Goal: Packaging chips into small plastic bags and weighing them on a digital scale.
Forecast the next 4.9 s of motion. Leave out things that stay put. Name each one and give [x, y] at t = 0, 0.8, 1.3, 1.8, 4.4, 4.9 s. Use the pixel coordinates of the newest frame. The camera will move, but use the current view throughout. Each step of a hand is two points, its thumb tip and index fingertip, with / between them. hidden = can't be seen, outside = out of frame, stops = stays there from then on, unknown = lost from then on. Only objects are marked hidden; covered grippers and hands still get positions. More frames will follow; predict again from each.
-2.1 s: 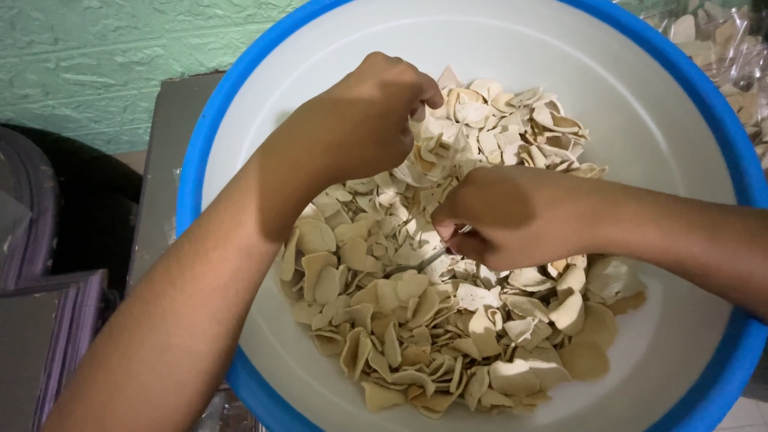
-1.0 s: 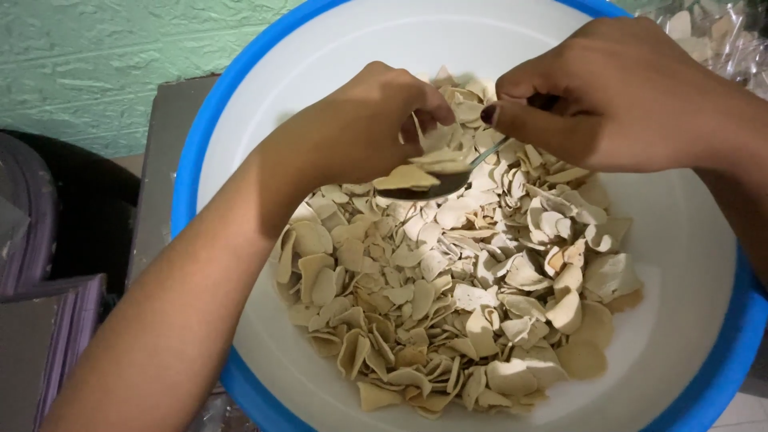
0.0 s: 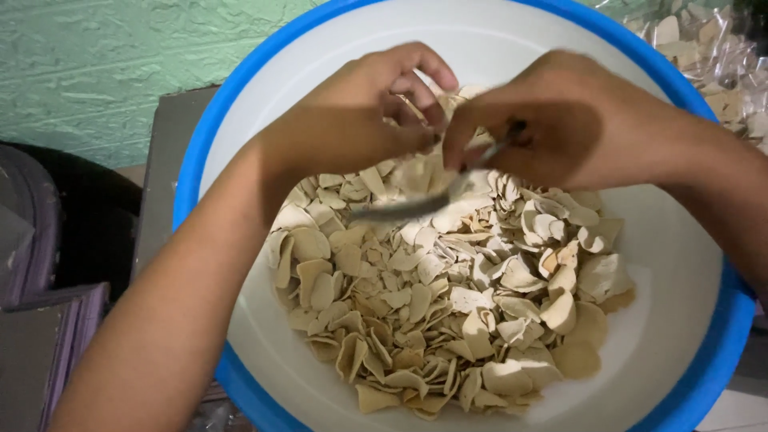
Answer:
metal spoon: [458, 182] [522, 83] [573, 3] outside hidden [456, 155]
small clear plastic bag of chips: [422, 156] [489, 132] [432, 42] [431, 33] [392, 32] [405, 43]
left hand: [432, 133]/[453, 98] [472, 197]/[492, 136] [474, 123]/outside [468, 74]/outside [427, 44]/outside [440, 64]/[409, 2]
right hand: [478, 159]/[455, 169] [516, 18]/[538, 42] [499, 31]/[498, 28] [516, 19]/[509, 20] unknown

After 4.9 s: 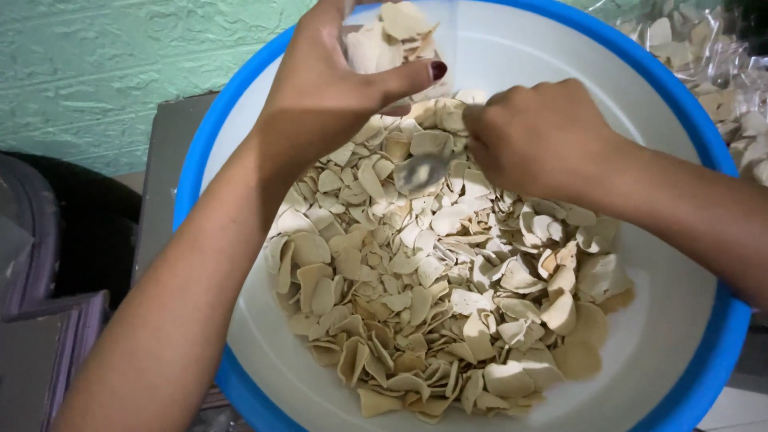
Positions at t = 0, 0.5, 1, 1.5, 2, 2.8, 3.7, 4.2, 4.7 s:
metal spoon: [454, 157] [408, 222] [408, 230] [466, 133] [520, 64] hidden hidden hidden [734, 74]
small clear plastic bag of chips: [402, 48] [409, 53] [407, 53] [408, 68] [435, 97] [445, 96] outside [759, 125] [693, 162]
left hand: [436, 68]/[405, 8] [441, 74]/[415, 16] [443, 88]/[418, 18] [407, 123]/[412, 49] [425, 167]/[448, 89] [444, 153]/[461, 75] [451, 68]/[452, 3] [399, 84]/[411, 14] [389, 93]/[396, 31]
right hand: [478, 134]/[500, 142] [430, 213]/[441, 222] [420, 219]/[429, 231] [484, 79]/[532, 106] [539, 8]/[599, 40] outside/[584, 61] outside outside [739, 94]/[718, 93]

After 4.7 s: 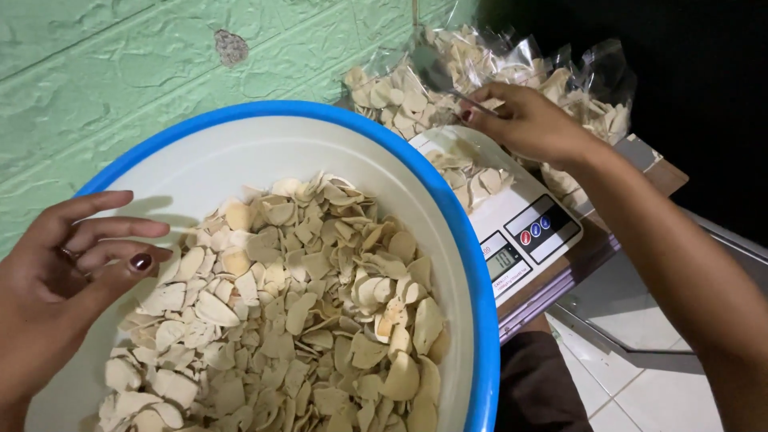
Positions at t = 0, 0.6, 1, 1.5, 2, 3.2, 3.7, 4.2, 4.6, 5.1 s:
metal spoon: [462, 97] [489, 62] [477, 84] [459, 100] [456, 106] [177, 106] [255, 277] [241, 301] [240, 288] [237, 305]
small clear plastic bag of chips: [474, 174] [470, 172] [470, 172] [475, 169] [475, 170] [65, 256] [42, 267] [44, 263] [33, 262] [23, 266]
left hand: [139, 258]/[128, 198] [139, 259]/[125, 198] [135, 260]/[122, 198] [126, 265]/[116, 197] [119, 267]/[109, 201] [104, 267]/[81, 214] [59, 258]/[61, 215] [99, 278]/[72, 201] [89, 275]/[57, 196] [87, 279]/[58, 204]
right hand: [470, 114]/[465, 112] [520, 69]/[501, 81] [485, 111]/[485, 113] [458, 127]/[469, 131] [460, 136]/[467, 142] [246, 140]/[236, 146] [272, 257]/[284, 264] [250, 291]/[247, 294] [247, 281]/[247, 284] [248, 293]/[244, 297]

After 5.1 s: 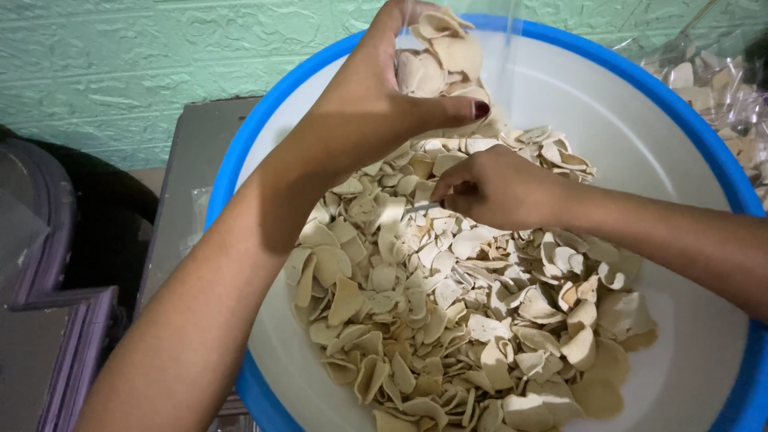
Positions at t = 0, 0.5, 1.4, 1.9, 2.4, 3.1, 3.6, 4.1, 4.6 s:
metal spoon: [425, 206] [439, 183] [538, 91] [516, 109] [555, 72] outside [714, 76] [749, 124] outside
small clear plastic bag of chips: [450, 62] [443, 58] [418, 122] [455, 142] [471, 81] [526, 57] outside [715, 200] [711, 198]
left hand: [485, 103]/[456, 26] [471, 105]/[440, 14] [396, 178]/[404, 98] [437, 210]/[464, 128] [494, 142]/[470, 39] [497, 138]/[460, 29] [428, 115]/[448, 41] [420, 105]/[438, 48] [416, 117]/[439, 54]
right hand: [446, 201]/[430, 202] [460, 175]/[448, 182] [578, 65]/[588, 71] [535, 93]/[552, 96] outside/[677, 52] outside/[578, 13] outside [731, 162]/[715, 179] outside/[767, 133]

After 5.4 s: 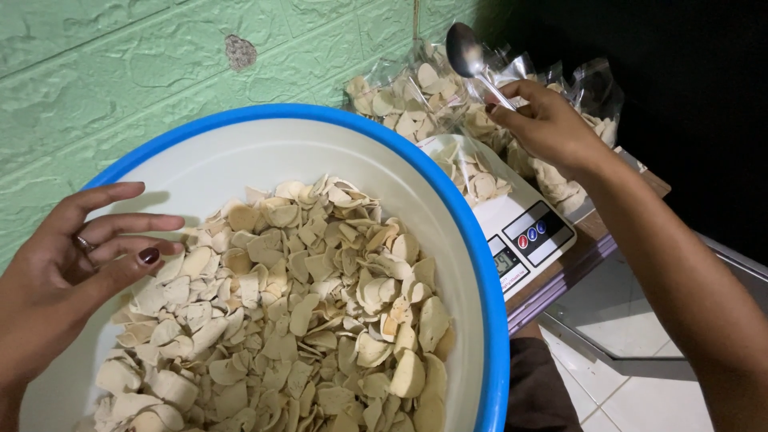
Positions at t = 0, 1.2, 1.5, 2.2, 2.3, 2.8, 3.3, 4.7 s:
metal spoon: [487, 83] [464, 128] [469, 71] [373, 24] [370, 36] [359, 10] [281, 219] [280, 198]
small clear plastic bag of chips: [470, 173] [465, 173] [457, 122] [378, 80] [373, 88] [351, 84] stops
left hand: [144, 257]/[143, 190] [147, 261]/[147, 198] [136, 254]/[137, 194] [119, 255]/[119, 196] [122, 250]/[123, 197] [106, 248]/[96, 185] outside outside
right hand: [495, 110]/[492, 110] [468, 156]/[469, 171] [478, 101]/[474, 117] [382, 49]/[379, 52] [381, 58]/[381, 63] [374, 25]/[384, 28] [307, 203]/[317, 196] [310, 188]/[320, 175]

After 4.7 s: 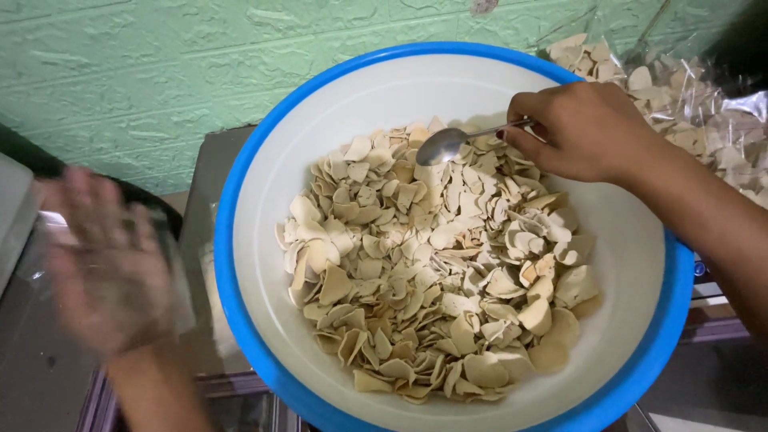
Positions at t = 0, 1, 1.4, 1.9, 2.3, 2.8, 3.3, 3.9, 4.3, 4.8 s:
metal spoon: [478, 133] [483, 37] [479, 62] [456, 104] [441, 141] [442, 147] [446, 159] [450, 105] [482, 168] [473, 222]
empty small clear plastic bag: [138, 276] [434, 98] [427, 92] [438, 134] [442, 136] [422, 138] [418, 147] [419, 140] [397, 125] [404, 123]
left hand: [54, 251]/[49, 188] [415, 112]/[422, 30] [415, 126]/[400, 71] [422, 155]/[429, 113] [412, 154]/[433, 114] [413, 173]/[444, 95] [410, 195]/[441, 102] [401, 178]/[425, 124] [379, 141]/[390, 106] [383, 141]/[413, 96]
right hand: [512, 133]/[520, 128] [468, 83]/[478, 90] [472, 87]/[481, 98] [462, 121]/[444, 124] [464, 148]/[442, 129] [458, 174]/[437, 104] [468, 186]/[432, 119] [472, 119]/[473, 94] [511, 150]/[508, 158] [489, 197]/[502, 209]

